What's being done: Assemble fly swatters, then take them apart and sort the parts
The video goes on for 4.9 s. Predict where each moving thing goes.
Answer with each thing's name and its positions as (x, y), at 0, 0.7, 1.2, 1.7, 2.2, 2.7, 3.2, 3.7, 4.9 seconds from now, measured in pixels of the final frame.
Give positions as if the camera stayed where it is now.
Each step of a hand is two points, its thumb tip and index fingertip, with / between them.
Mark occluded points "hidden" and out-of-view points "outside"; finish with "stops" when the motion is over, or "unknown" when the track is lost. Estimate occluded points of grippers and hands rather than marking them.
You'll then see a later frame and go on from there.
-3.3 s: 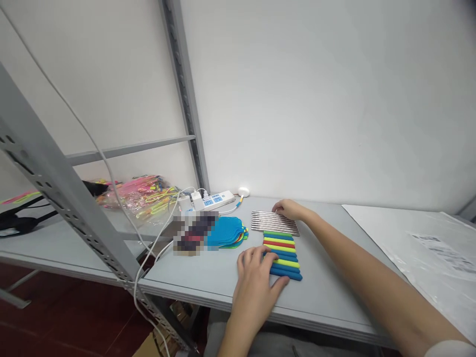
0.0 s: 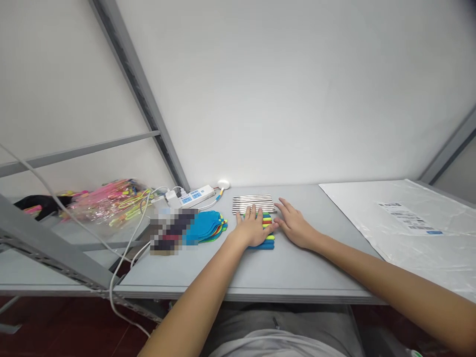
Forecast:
telescopic metal rod: (253, 197) (253, 197) (254, 199) (273, 191) (297, 181) (297, 181) (297, 181) (300, 181) (288, 199)
blue handle grip: (260, 248) (260, 248) (260, 248) (260, 248) (260, 248) (266, 239) (265, 240) (246, 211) (255, 207)
left hand: (276, 222)/(261, 208) (289, 244)/(287, 243) unknown
right hand: (276, 217)/(274, 205) (269, 192)/(266, 191) (255, 196)/(258, 197) unknown

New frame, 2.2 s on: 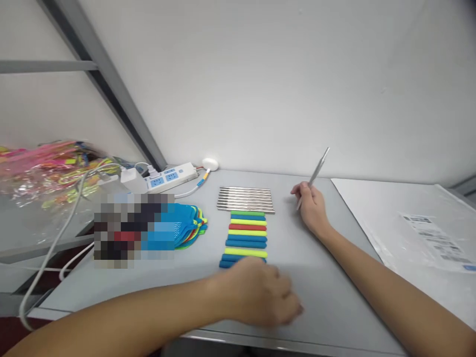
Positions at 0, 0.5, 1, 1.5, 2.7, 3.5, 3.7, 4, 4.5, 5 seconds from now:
telescopic metal rod: (313, 178) (314, 177) (313, 178) (318, 178) (297, 204) (295, 204) (294, 203) (294, 204) (293, 207) (291, 207)
blue handle grip: (231, 265) (257, 264) (258, 265) (239, 240) (251, 221) (251, 221) (251, 220) (251, 220) (251, 227) (251, 221)
left hand: (302, 323)/(288, 315) (266, 274)/(250, 269) (264, 274)/(249, 271) (253, 224)/(248, 242) (253, 222)/(260, 215) (253, 224)/(257, 219) (253, 225)/(256, 219) (253, 224)/(255, 221) (254, 230)/(258, 226) (252, 225)/(257, 221)
right hand: (308, 183)/(299, 195) (303, 183)/(295, 193) (300, 183)/(293, 192) (302, 184)/(295, 193) (286, 195)/(275, 207) (278, 206)/(280, 207) (278, 205)/(281, 208) (279, 206)/(282, 208) (275, 216)/(278, 213) (299, 187)/(276, 207)

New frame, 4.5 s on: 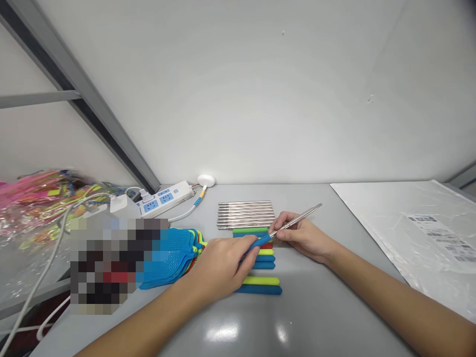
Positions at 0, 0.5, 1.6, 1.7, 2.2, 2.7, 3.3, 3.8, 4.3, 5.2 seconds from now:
telescopic metal rod: (295, 220) (292, 221) (282, 229) (279, 229) (271, 236) (271, 249) (277, 244) (301, 216) (312, 207) (315, 203)
blue handle grip: (253, 246) (252, 239) (242, 240) (237, 238) (231, 241) (234, 251) (248, 250) (284, 201) (311, 174) (315, 172)
blue mesh swatter head: (167, 256) (167, 256) (167, 256) (167, 256) (167, 256) (167, 256) (167, 256) (167, 256) (168, 262) (162, 219)
left hand: (257, 252)/(260, 246) (254, 247)/(259, 241) (244, 240)/(253, 230) (232, 230)/(243, 222) (217, 219)/(239, 230) (208, 230)/(243, 244) (245, 249)/(255, 250) (226, 246)/(233, 234) (169, 309)/(170, 258) (95, 226)/(119, 224)
right hand: (277, 234)/(279, 229) (299, 200)/(277, 224) (288, 212)/(296, 234) (282, 224)/(292, 239) (280, 239)/(277, 237) (276, 253)/(279, 254) (279, 245)/(276, 242) (300, 222)/(296, 223) (311, 211)/(310, 216) (313, 209)/(310, 215)

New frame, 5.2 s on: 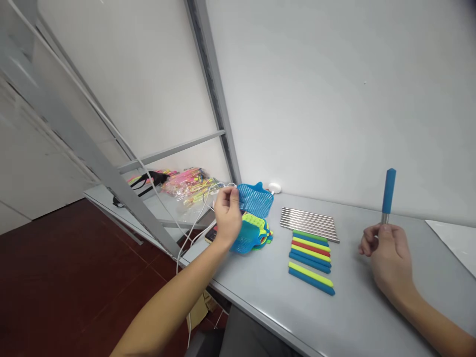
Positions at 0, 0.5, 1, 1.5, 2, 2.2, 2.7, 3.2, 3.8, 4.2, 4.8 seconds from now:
telescopic metal rod: (385, 220) (365, 219) (372, 231) (374, 232) (375, 233) (376, 232) (370, 231) (369, 229) (372, 234) (373, 232) (335, 239)
blue handle grip: (389, 191) (383, 198) (412, 225) (414, 223) (425, 220) (436, 225) (412, 223) (417, 231) (424, 237) (431, 237) (372, 294)
blue mesh swatter head: (254, 200) (314, 243) (316, 250) (316, 250) (317, 251) (315, 249) (313, 247) (308, 225) (306, 231) (304, 223) (307, 194)
left hand: (238, 191)/(242, 194) (310, 213)/(309, 219) (315, 222)/(315, 222) (316, 222)/(316, 221) (317, 223)/(318, 222) (316, 221)/(315, 221) (312, 216)/(302, 205) (314, 215)/(315, 217) (317, 222)/(316, 221) (313, 215)/(312, 217) (307, 216)/(323, 226)
right hand: (381, 225)/(378, 231) (359, 222)/(354, 224) (373, 216)/(359, 230) (374, 218)/(366, 232) (374, 218)/(366, 234) (372, 220)/(363, 232) (360, 223)/(365, 231) (387, 213)/(365, 228) (382, 223)/(357, 225) (392, 214)/(361, 216) (333, 259)/(329, 256)

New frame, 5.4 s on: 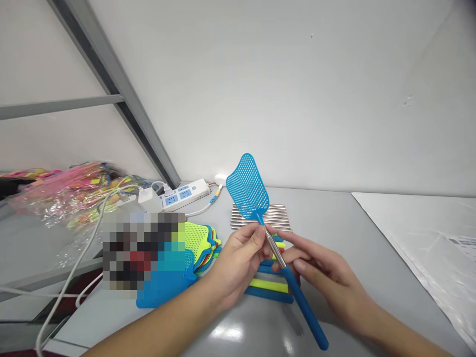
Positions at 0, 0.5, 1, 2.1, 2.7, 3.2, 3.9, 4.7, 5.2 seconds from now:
telescopic metal rod: (277, 252) (293, 271) (291, 263) (283, 248) (277, 239) hidden hidden hidden hidden
blue handle grip: (305, 307) (324, 320) hidden (352, 314) hidden hidden hidden hidden hidden
blue mesh swatter head: (248, 187) (250, 212) (239, 212) (218, 194) (125, 216) hidden hidden hidden hidden
left hand: (265, 227)/(275, 233) (284, 250)/(290, 263) (278, 246)/(280, 244) (251, 216)/(257, 219) (224, 234)/(252, 228) unknown
right hand: (298, 260)/(277, 241) (288, 259)/(285, 286) (283, 269)/(288, 285) (288, 259)/(303, 286) (305, 248)/(304, 259) unknown

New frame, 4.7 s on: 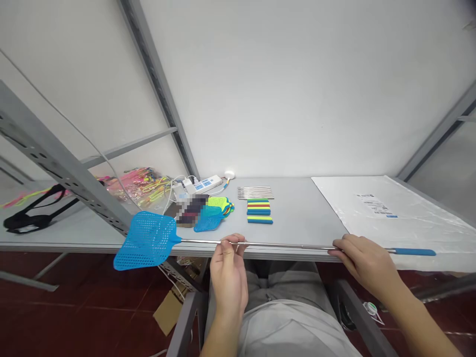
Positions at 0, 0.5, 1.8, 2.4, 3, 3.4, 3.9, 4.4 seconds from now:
telescopic metal rod: (286, 246) (245, 246) (217, 249) (240, 255) (244, 244) (252, 252) (259, 263) (275, 242)
blue handle grip: (414, 252) (386, 251) (389, 248) (375, 262) (348, 251) (348, 246) hidden hidden
blue mesh swatter head: (147, 241) (91, 244) (57, 244) (95, 251) (107, 241) (125, 263) (212, 250) (250, 203)
left hand: (224, 240)/(233, 241) (178, 242)/(195, 238) (220, 245)/(240, 246) (260, 246)/(281, 247) (182, 238)/(207, 226) (129, 255)/(152, 236) (236, 250)/(252, 236) (269, 246)/(281, 239)
right hand: (329, 251)/(331, 250) (328, 250)/(332, 251) (342, 244)/(340, 246) (323, 249)/(325, 254) (336, 250)/(336, 250) (341, 248)/(341, 248) (265, 269)/(271, 276) (276, 254)/(269, 258)

